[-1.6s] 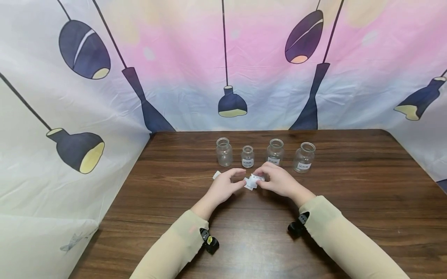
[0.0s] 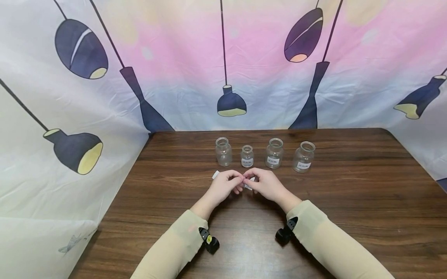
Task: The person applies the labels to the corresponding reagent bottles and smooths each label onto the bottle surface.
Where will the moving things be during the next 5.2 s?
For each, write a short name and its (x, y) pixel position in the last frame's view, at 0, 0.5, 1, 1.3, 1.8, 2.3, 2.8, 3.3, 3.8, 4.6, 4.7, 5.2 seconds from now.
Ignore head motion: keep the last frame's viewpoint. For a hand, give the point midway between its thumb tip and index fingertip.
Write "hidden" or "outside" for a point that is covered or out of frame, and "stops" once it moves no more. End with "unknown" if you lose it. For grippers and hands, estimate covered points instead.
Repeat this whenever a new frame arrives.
left hand: (239, 180) (237, 182) (237, 180) (238, 180) (236, 180) (237, 181) (236, 180) (235, 181) (235, 183) (224, 184) (222, 184) (218, 187)
right hand: (238, 180) (236, 182) (237, 180) (237, 180) (238, 178) (237, 179) (238, 181) (236, 179) (238, 181) (244, 177) (244, 176) (248, 175)

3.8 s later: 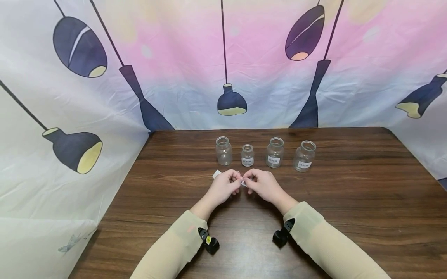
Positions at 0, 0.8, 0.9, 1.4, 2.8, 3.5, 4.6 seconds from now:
white printed label: (242, 181) (244, 173) (245, 173) (246, 173) (235, 175) (231, 172) (225, 164)
white label backing paper: hidden (236, 177) (234, 176) (228, 178) (230, 187) stops
left hand: (235, 182) (224, 183) (223, 183) (219, 186) (228, 176) (222, 173) (214, 165)
right hand: (238, 180) (244, 176) (244, 176) (248, 174) (232, 179) (232, 172) (224, 163)

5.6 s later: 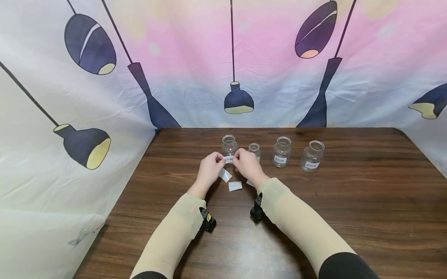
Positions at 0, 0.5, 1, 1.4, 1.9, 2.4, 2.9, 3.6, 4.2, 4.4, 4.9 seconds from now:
left hand: (218, 160) (219, 158) (219, 158) (219, 158) (217, 152) stops
right hand: (229, 159) (231, 158) (232, 158) (231, 158) (232, 152) (229, 148) stops

